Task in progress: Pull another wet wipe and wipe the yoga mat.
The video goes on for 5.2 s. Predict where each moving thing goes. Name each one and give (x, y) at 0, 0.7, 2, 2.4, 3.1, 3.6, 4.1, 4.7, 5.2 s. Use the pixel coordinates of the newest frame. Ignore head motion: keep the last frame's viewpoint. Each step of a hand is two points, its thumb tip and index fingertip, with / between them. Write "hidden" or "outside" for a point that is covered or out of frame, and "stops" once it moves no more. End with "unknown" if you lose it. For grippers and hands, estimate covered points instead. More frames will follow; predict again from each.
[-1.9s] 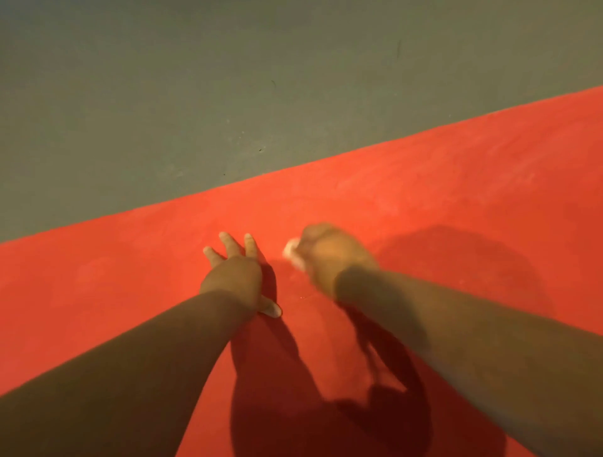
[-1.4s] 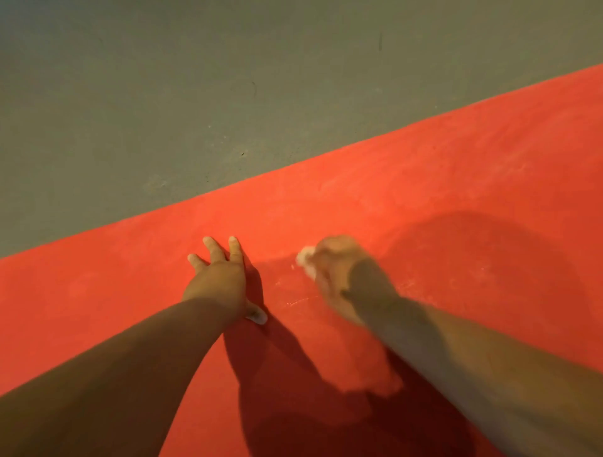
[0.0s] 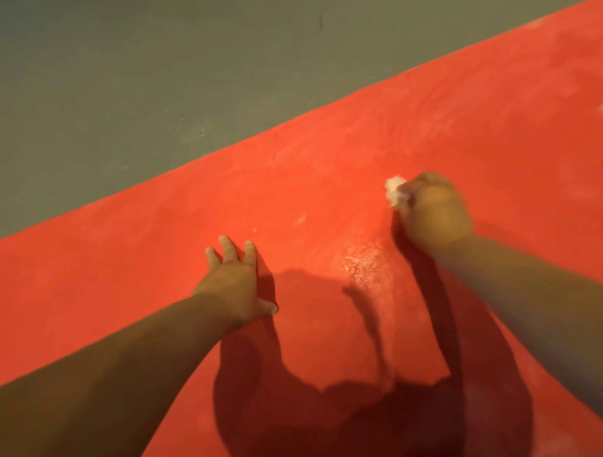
crumpled white wet wipe: (396, 190) (321, 326) (458, 314) (467, 331) (400, 442) outside (420, 387) (384, 331) (413, 342)
left hand: (276, 307)/(247, 237) (279, 307)/(252, 236) (295, 383)/(306, 308) (308, 406)/(312, 336) (399, 447)/(390, 411) outside (414, 396)/(412, 390) (377, 340)/(379, 331) (407, 347)/(402, 337)
right hand: (408, 197)/(404, 199) (334, 336)/(328, 334) (470, 331)/(466, 319) (473, 335)/(468, 326) (526, 447)/(500, 427) (539, 436)/(510, 421) (555, 448)/(524, 430) outside/(543, 421) (582, 439)/(563, 421)

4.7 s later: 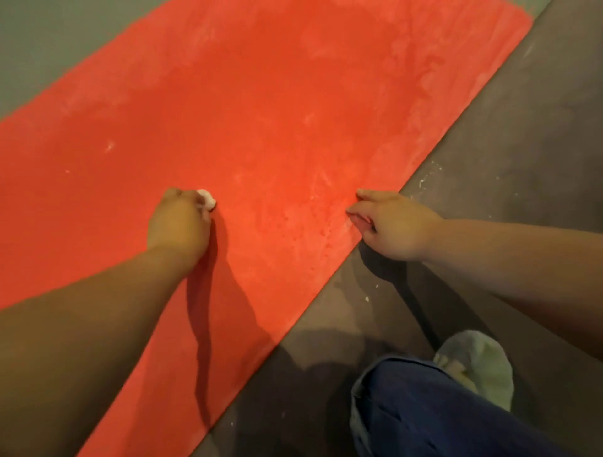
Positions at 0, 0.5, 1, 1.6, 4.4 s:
crumpled white wet wipe: (206, 199) (233, 197) (239, 181) (321, 270) (333, 120)
left hand: (201, 207)/(204, 202) (226, 201)/(225, 199) (235, 185)/(232, 188) (263, 241)/(256, 209) (255, 220)/(259, 141)
right hand: (357, 220)/(345, 210) (365, 205)/(357, 203) (383, 201)/(362, 196) (318, 268)/(306, 272) (342, 128)/(338, 130)

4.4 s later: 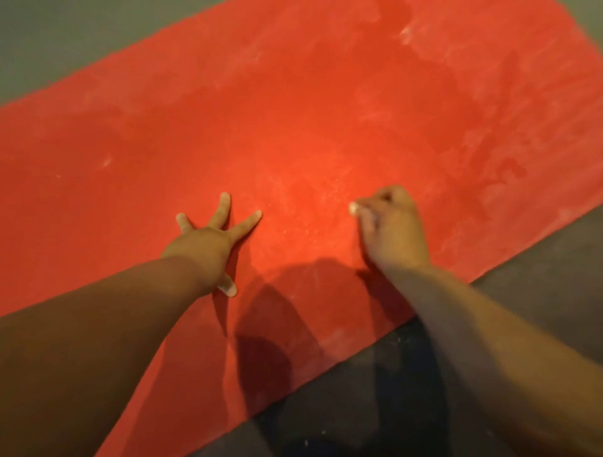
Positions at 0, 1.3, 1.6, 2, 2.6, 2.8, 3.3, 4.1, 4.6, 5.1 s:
crumpled white wet wipe: (354, 207) (349, 302) (345, 283) (295, 285) (238, 307) (322, 194) (273, 202) (226, 215) (220, 196) (198, 191)
left hand: (226, 293)/(259, 209) (203, 345)/(228, 254) (201, 346)/(229, 253) (204, 341)/(227, 249) (172, 300)/(174, 217) (170, 300)/(175, 216) (172, 300)/(173, 215) (149, 306)/(148, 217) (149, 307)/(138, 220) (148, 309)/(108, 236)
right hand: (361, 221)/(357, 219) (348, 320)/(348, 314) (340, 295)/(338, 291) (302, 301)/(297, 298) (255, 291)/(245, 289) (326, 199)/(321, 198) (278, 207)/(271, 208) (221, 226)/(216, 222) (231, 208)/(220, 207) (205, 195)/(196, 195)

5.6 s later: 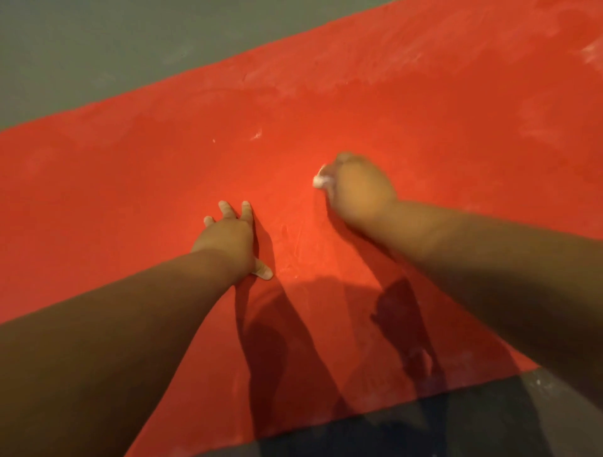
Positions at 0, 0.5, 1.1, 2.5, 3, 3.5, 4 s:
crumpled white wet wipe: (320, 178) (382, 169) (288, 205) (380, 63) (359, 51) (348, 49) (340, 36)
left hand: (267, 279)/(244, 199) (265, 279)/(244, 197) (225, 279)/(248, 200) (265, 185)/(267, 108) (273, 145)/(259, 99) (266, 138)/(259, 107) (263, 137)/(245, 106)
right hand: (326, 178)/(320, 177) (394, 175)/(383, 170) (299, 212)/(288, 211) (382, 49)/(387, 65) (374, 49)/(374, 49) (355, 44)/(355, 45) (348, 34)/(350, 36)

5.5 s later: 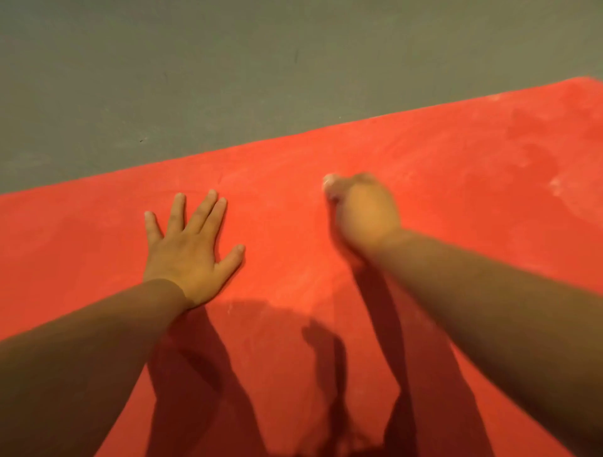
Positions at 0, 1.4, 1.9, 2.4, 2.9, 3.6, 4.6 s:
crumpled white wet wipe: (329, 183) (499, 276) (510, 310) (576, 353) (586, 421) outside (581, 414)
left hand: (243, 243)/(221, 199) (337, 366)/(344, 256) (336, 360)/(341, 270) (368, 399)/(392, 318) (378, 429)/(424, 343) (377, 426)/(423, 340) (368, 417)/(428, 335)
right hand: (342, 195)/(335, 192) (514, 286)/(503, 280) (519, 316)/(512, 308) (598, 364)/(589, 354) outside/(595, 422) outside (593, 447)/(580, 425)

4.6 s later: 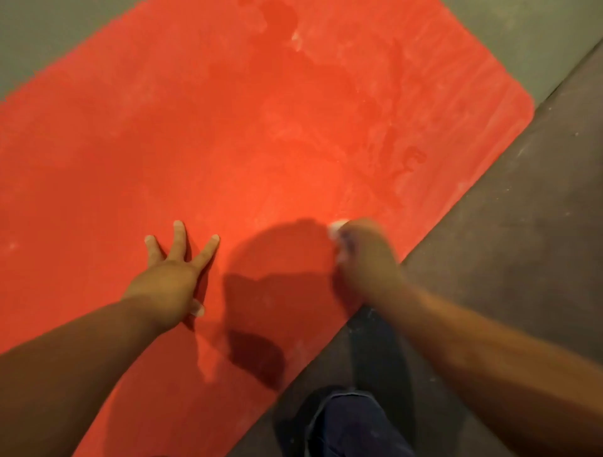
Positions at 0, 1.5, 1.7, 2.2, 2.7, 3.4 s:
crumpled white wet wipe: (336, 230) (513, 102) (408, 189) (463, 135) (501, 117) (484, 109)
left hand: (193, 307)/(209, 230) (354, 226)/(333, 143) (353, 224)/(334, 138) (356, 223)/(340, 134) (356, 223)/(341, 134) (357, 224)/(343, 129)
right hand: (346, 248)/(337, 237) (524, 104)/(516, 96) (425, 200)/(412, 195) (472, 145)/(463, 144) (517, 118)/(505, 120) (506, 109)/(502, 108)

